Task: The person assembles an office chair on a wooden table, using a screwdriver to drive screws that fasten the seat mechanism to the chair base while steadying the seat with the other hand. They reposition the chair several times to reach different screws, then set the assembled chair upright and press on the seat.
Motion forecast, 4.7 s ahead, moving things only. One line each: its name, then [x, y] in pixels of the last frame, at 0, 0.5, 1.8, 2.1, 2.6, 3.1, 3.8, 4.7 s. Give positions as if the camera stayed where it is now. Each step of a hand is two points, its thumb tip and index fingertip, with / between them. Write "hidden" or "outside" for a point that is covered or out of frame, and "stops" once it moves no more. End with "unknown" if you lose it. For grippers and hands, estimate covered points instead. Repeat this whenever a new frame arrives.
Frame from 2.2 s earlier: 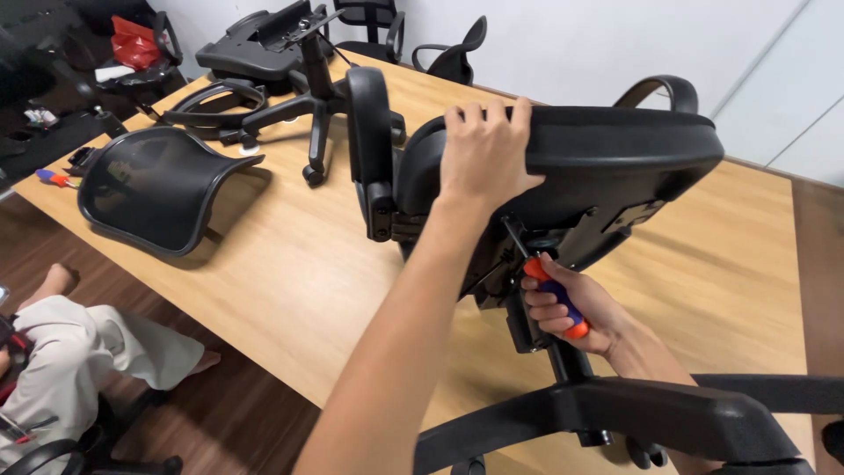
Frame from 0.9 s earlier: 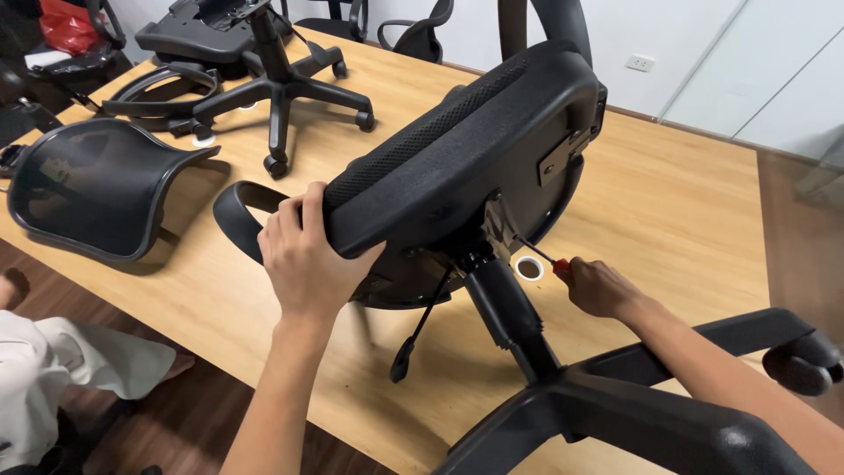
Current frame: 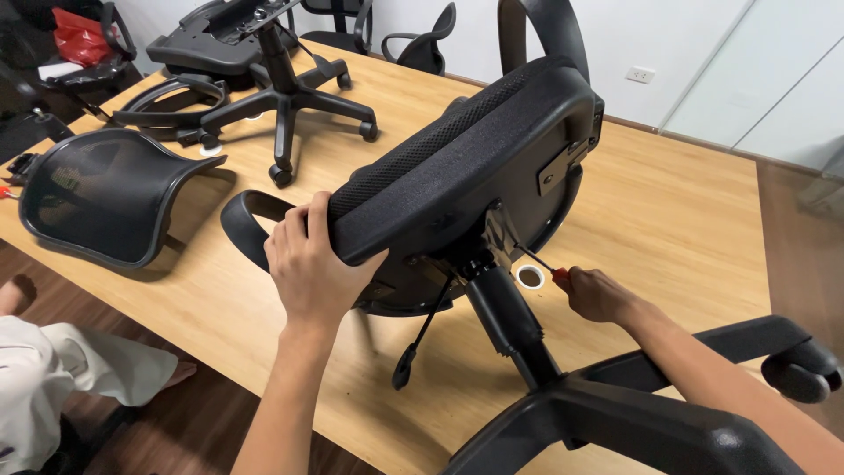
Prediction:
black office chair with mesh back and loop armrests: [470, 227] [467, 228] [464, 227] [462, 228] [456, 237] [463, 240] [486, 229] [547, 246]
orange and blue screwdriver: [562, 277] [561, 278] [562, 284] [558, 288] [574, 283] [639, 274] hidden outside
left hand: [382, 245]/[329, 193] [382, 245]/[328, 194] [455, 218]/[398, 163] [455, 219]/[395, 160] [453, 217]/[394, 167] [448, 223]/[398, 155] [440, 206]/[426, 129] outside
right hand: [558, 277]/[575, 293] [557, 279]/[574, 297] [552, 272]/[575, 302] [547, 283]/[568, 306] [564, 291]/[577, 305] [615, 270]/[616, 283] [709, 440]/[706, 433] outside

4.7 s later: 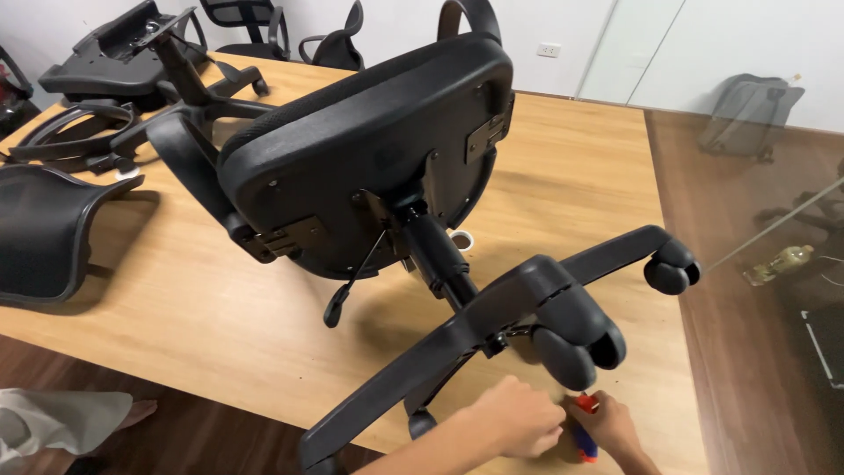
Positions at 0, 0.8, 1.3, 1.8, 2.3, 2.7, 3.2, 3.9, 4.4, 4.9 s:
black office chair with mesh back and loop armrests: [389, 185] [389, 185] [352, 161] [375, 185] [375, 153] [404, 104] [407, 112] [417, 123] [415, 112] [415, 112]
left hand: [554, 435]/[538, 429] [333, 251]/[336, 252] [189, 160]/[172, 183] [164, 101]/[178, 126] [125, 44]/[130, 57] outside outside [212, 57]/[221, 83] [367, 107]/[345, 67] [468, 194]/[495, 183]
right hand: [569, 405]/[588, 406] [627, 280]/[632, 307] [470, 46]/[492, 50] [467, 50]/[490, 53] [506, 14]/[518, 20] outside [641, 17]/outside [629, 133]/[644, 126] [640, 87]/[676, 58] [495, 128]/[496, 120]

